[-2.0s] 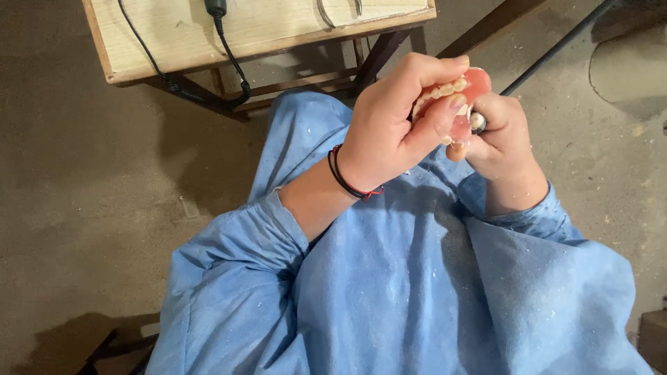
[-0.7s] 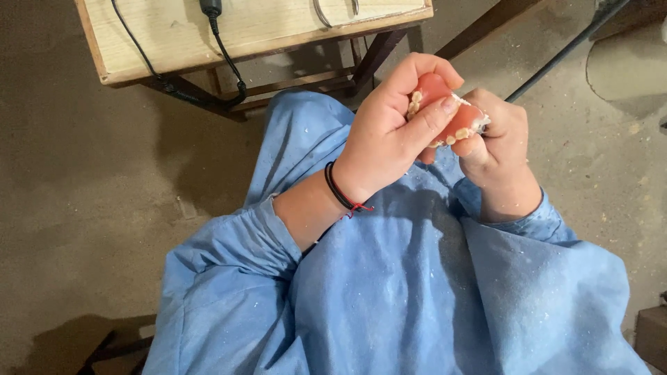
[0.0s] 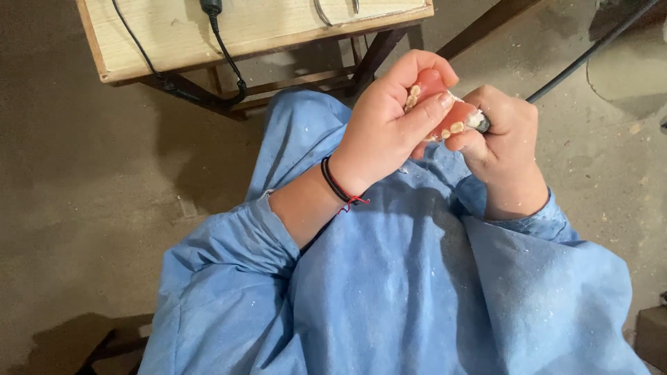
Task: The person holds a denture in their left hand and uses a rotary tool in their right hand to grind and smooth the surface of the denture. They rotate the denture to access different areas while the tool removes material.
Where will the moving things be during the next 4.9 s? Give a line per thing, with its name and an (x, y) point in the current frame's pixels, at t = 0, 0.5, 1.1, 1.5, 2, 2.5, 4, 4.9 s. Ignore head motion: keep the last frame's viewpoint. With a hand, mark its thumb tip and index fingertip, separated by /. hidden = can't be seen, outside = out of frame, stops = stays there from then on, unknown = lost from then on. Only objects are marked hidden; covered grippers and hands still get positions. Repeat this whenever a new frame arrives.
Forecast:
pink denture with white teeth: (442, 107) (440, 109) (440, 112) (445, 113) (454, 121) (456, 127) (446, 119) (439, 117)
left hand: (448, 96)/(451, 85) (444, 101)/(451, 92) (445, 105)/(452, 95) (454, 107)/(454, 95) (451, 157)/(477, 92) (452, 167)/(474, 100) (450, 157)/(460, 86) (450, 156)/(450, 84)
right hand: (454, 141)/(466, 126) (449, 147)/(466, 128) (448, 153)/(463, 131) (462, 152)/(471, 128) (476, 140)/(477, 122) (469, 146)/(459, 137) (459, 136)/(464, 126) (453, 136)/(469, 123)

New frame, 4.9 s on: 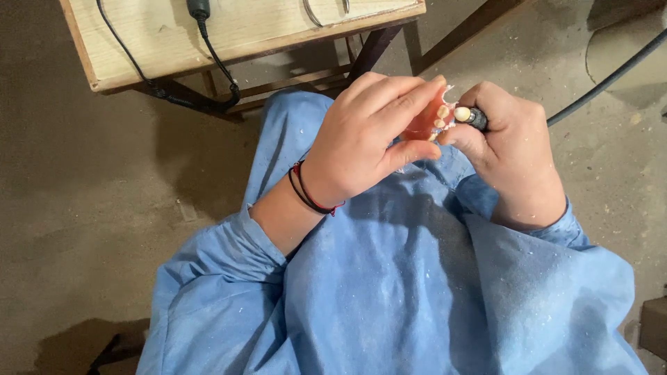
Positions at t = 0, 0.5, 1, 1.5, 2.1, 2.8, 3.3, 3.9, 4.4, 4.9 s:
pink denture with white teeth: (430, 116) (429, 110) (430, 107) (426, 106) (449, 126) (455, 133) (453, 136) (457, 139) (452, 135) (451, 142)
black corded rotary tool: (475, 119) (472, 121) (473, 117) (467, 120) (476, 135) (476, 145) (484, 139) (486, 138) (479, 146) (482, 134)
left hand: (442, 155)/(440, 82) (438, 152)/(437, 78) (436, 149)/(437, 75) (439, 145)/(432, 75) (444, 158)/(456, 94) (450, 173)/(467, 101) (447, 177)/(469, 104) (450, 177)/(473, 107) (451, 173)/(469, 103) (448, 179)/(473, 108)
right hand: (446, 134)/(463, 120) (446, 128)/(461, 115) (439, 127)/(459, 114) (440, 127)/(455, 117) (463, 157)/(460, 131) (459, 159)/(455, 140) (457, 159)/(462, 142) (465, 166)/(454, 144) (459, 169)/(459, 146) (448, 160)/(465, 137)

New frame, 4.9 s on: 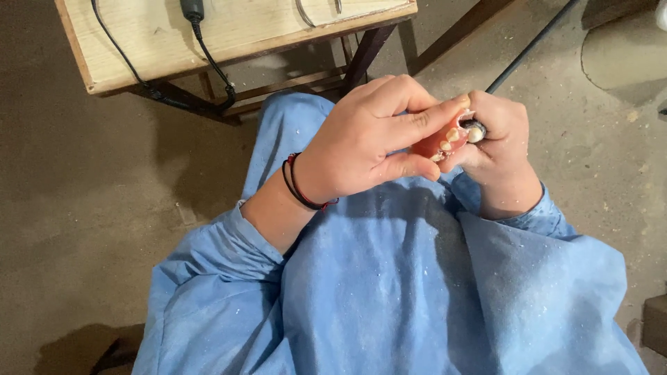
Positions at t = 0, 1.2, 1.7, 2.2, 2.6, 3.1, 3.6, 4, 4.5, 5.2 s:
pink denture with white teeth: (443, 138) (429, 127) (426, 130) (421, 127) (420, 125) (418, 128) (421, 127) (417, 127) (420, 125) (414, 120)
black corded rotary tool: (475, 131) (476, 126) (467, 132) (463, 129) (462, 128) (460, 130) (465, 130) (459, 131) (470, 131) (460, 131)
left hand: (440, 174)/(463, 104) (432, 167)/(439, 92) (439, 168)/(433, 93) (440, 159)/(427, 90) (437, 160)/(425, 89) (436, 161)/(425, 91) (433, 166)/(425, 91) (429, 167)/(423, 93) (429, 167)/(430, 90) (425, 159)/(420, 86)
right hand: (442, 157)/(459, 134) (442, 147)/(467, 133) (435, 146)/(455, 130) (432, 143)/(459, 123) (432, 141)/(458, 127) (430, 144)/(458, 129) (431, 145)/(459, 127) (432, 146)/(459, 126) (433, 149)/(460, 127) (430, 143)/(457, 127)

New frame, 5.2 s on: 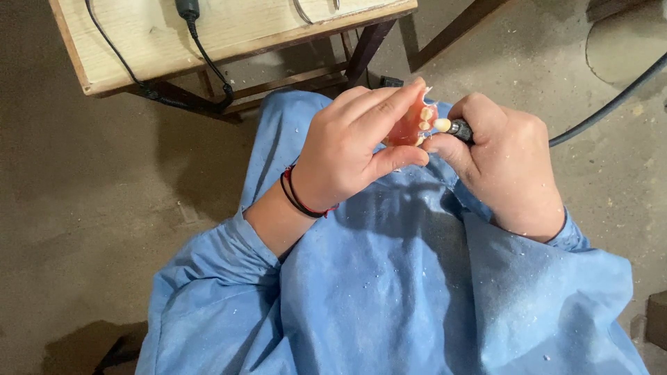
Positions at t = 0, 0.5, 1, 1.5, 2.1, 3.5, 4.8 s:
pink denture with white teeth: (412, 120) (415, 122) (418, 124) (423, 134) (417, 130) (420, 126) (409, 115)
left hand: (423, 160)/(418, 85) (425, 164)/(421, 86) (424, 165)/(426, 88) (426, 172)/(436, 99) (425, 167)/(426, 94) (430, 172)/(427, 90) (426, 153)/(418, 88)
right hand: (429, 142)/(456, 126) (429, 143)/(456, 125) (429, 143)/(451, 127) (427, 148)/(455, 128) (426, 143)/(456, 124) (425, 153)/(444, 137) (426, 151)/(453, 127)

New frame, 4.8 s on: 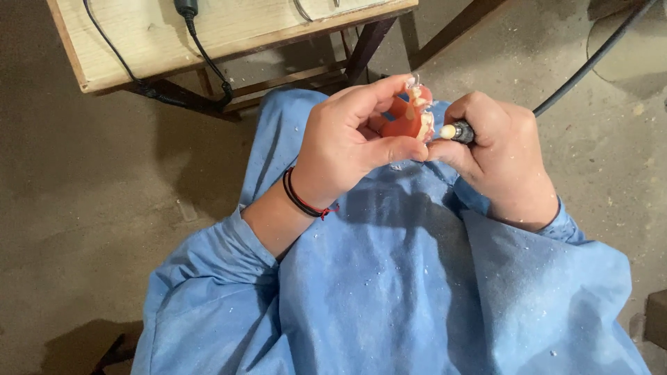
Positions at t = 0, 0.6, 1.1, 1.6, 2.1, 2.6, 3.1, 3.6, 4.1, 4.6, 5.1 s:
pink denture with white teeth: (410, 115) (415, 114) (417, 116) (417, 116) (409, 116) (405, 115) (406, 111) (423, 117) (411, 118) (406, 117) (407, 115)
black corded rotary tool: (462, 132) (455, 132) (455, 138) (453, 136) (456, 130) (453, 126) (446, 133) (463, 130) (457, 130) (449, 131) (451, 126)
left hand: (427, 153)/(419, 86) (423, 145)/(421, 94) (422, 146)/(426, 98) (421, 149)/(427, 98) (425, 153)/(406, 83) (422, 155)/(400, 82) (420, 142)/(405, 86) (422, 153)/(418, 69) (418, 150)/(422, 84) (415, 144)/(411, 89) (418, 140)/(413, 88)
right hand: (427, 150)/(454, 126) (422, 144)/(445, 123) (421, 150)/(450, 129) (420, 150)/(443, 130) (422, 142)/(451, 123) (421, 139)/(449, 120) (420, 134)/(449, 124) (429, 147)/(456, 122) (423, 153)/(450, 122) (418, 147)/(439, 126) (418, 143)/(443, 123)

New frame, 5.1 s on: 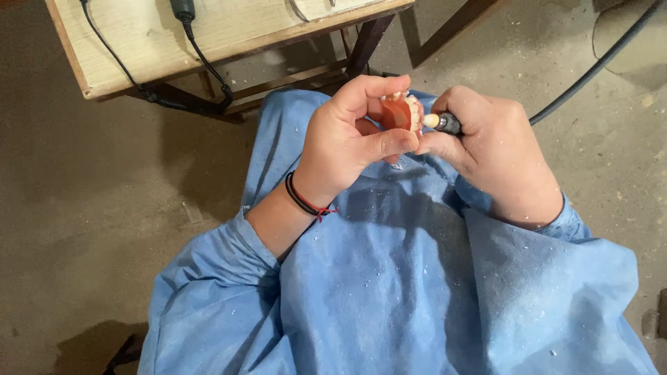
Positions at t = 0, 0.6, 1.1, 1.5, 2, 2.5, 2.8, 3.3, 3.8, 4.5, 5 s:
pink denture with white teeth: (401, 114) (396, 109) (398, 112) (396, 111) (402, 111) (409, 119) (413, 121) (403, 111) (397, 104) stops
black corded rotary tool: (448, 124) (441, 128) (447, 119) (442, 127) (443, 128) (445, 133) (451, 132) (443, 124) (438, 123) (438, 120) (435, 129)
left hand: (413, 139)/(407, 86) (408, 134)/(399, 81) (416, 140)/(403, 83) (410, 136)/(399, 82) (413, 137)/(408, 85) (408, 142)/(414, 88) (412, 139)/(414, 87) (407, 129)/(399, 86) (403, 119)/(393, 82) (408, 124)/(394, 86) (402, 122)/(391, 85)
right hand: (414, 142)/(441, 121) (410, 138)/(443, 117) (416, 137)/(443, 113) (414, 131)/(446, 119) (415, 135)/(447, 118) (416, 143)/(437, 126) (418, 155)/(443, 126) (416, 147)/(433, 122) (410, 134)/(430, 119) (409, 141)/(436, 113) (406, 139)/(439, 122)

